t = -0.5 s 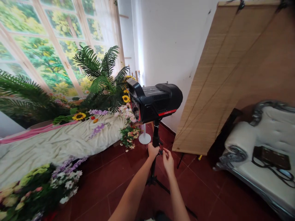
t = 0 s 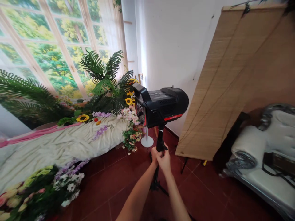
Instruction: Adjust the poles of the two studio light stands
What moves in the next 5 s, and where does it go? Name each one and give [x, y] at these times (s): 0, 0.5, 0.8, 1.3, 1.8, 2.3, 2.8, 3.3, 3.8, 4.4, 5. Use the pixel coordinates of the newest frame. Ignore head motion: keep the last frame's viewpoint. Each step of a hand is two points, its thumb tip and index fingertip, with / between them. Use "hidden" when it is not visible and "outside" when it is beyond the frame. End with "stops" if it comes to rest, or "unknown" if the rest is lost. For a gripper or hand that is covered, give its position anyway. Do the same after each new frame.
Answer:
black and red ZHEYU studio light on stand: [161, 132] [160, 136] [161, 132] [164, 109] [163, 111] stops
right hand: [156, 150]/[162, 142] [155, 143]/[157, 142] [156, 139]/[158, 139] [156, 126]/[158, 126] [156, 125]/[158, 126] [162, 140]/[164, 136] [165, 155]/[165, 151] [166, 156]/[168, 152] [168, 155]/[166, 155] [167, 156]/[167, 163] [167, 154]/[170, 161]

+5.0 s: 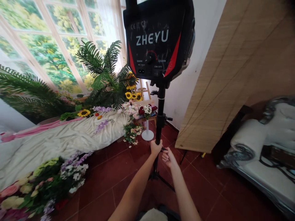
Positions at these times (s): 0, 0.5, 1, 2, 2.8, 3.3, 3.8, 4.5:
black and red ZHEYU studio light on stand: [161, 106] [161, 107] [158, 107] [160, 137] hidden hidden hidden hidden
left hand: [162, 140]/[162, 145] [161, 139]/[162, 145] [163, 139]/[163, 144] outside unknown
right hand: [165, 146]/[168, 154] [166, 148]/[169, 151] [167, 149]/[171, 149] [145, 177]/[144, 175] unknown

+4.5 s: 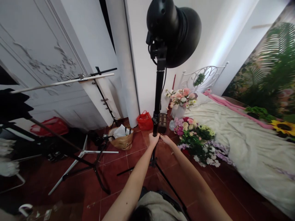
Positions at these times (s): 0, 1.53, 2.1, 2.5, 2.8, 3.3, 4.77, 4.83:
black round-headed studio lamp on stand: [159, 91] [159, 89] [158, 90] [158, 90] [158, 91] [160, 80] [156, 113] [157, 112]
right hand: [159, 133]/[158, 134] [161, 138]/[159, 135] [166, 150]/[163, 143] [148, 125]/[160, 111] [149, 114]/[154, 106] [150, 106]/[153, 98] [153, 137]/[156, 131] [154, 138]/[157, 133]

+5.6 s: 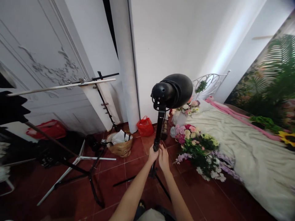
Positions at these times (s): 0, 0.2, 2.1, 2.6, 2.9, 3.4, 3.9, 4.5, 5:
black round-headed studio lamp on stand: [160, 125] [159, 125] [159, 124] [158, 124] [157, 125] [156, 122] [157, 118] [172, 151] outside
right hand: [161, 151]/[159, 145] [162, 149]/[159, 145] [162, 145]/[163, 146] [162, 144]/[163, 148] [163, 147]/[163, 150] [165, 147]/[163, 151] outside unknown

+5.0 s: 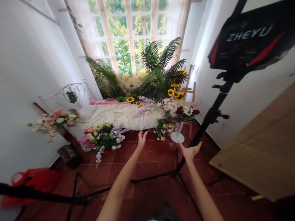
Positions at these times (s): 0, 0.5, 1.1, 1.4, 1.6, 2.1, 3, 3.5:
black and red ZHEYU studio light on stand: [218, 103] [216, 101] [213, 101] [213, 101] [213, 101] [214, 101] [211, 101] [214, 101]
left hand: [146, 133]/[143, 131] [211, 138]/[205, 132] [205, 136]/[202, 140] [204, 136]/[202, 141] [204, 136]/[202, 140] [202, 137]/[202, 141] [202, 137]/[202, 141] [204, 138]/[203, 141]
right hand: [179, 142]/[202, 143] [189, 147]/[198, 140] [207, 143]/[202, 147] [206, 143]/[207, 149] [206, 144]/[209, 147] [203, 144]/[203, 148] [207, 144]/[200, 148] [207, 130]/[219, 122]

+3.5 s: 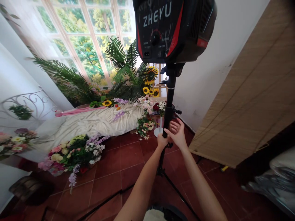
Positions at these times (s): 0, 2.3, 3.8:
black and red ZHEYU studio light on stand: [170, 98] [167, 115] [167, 119]
right hand: [166, 130]/[177, 119] [167, 138]/[167, 134] unknown

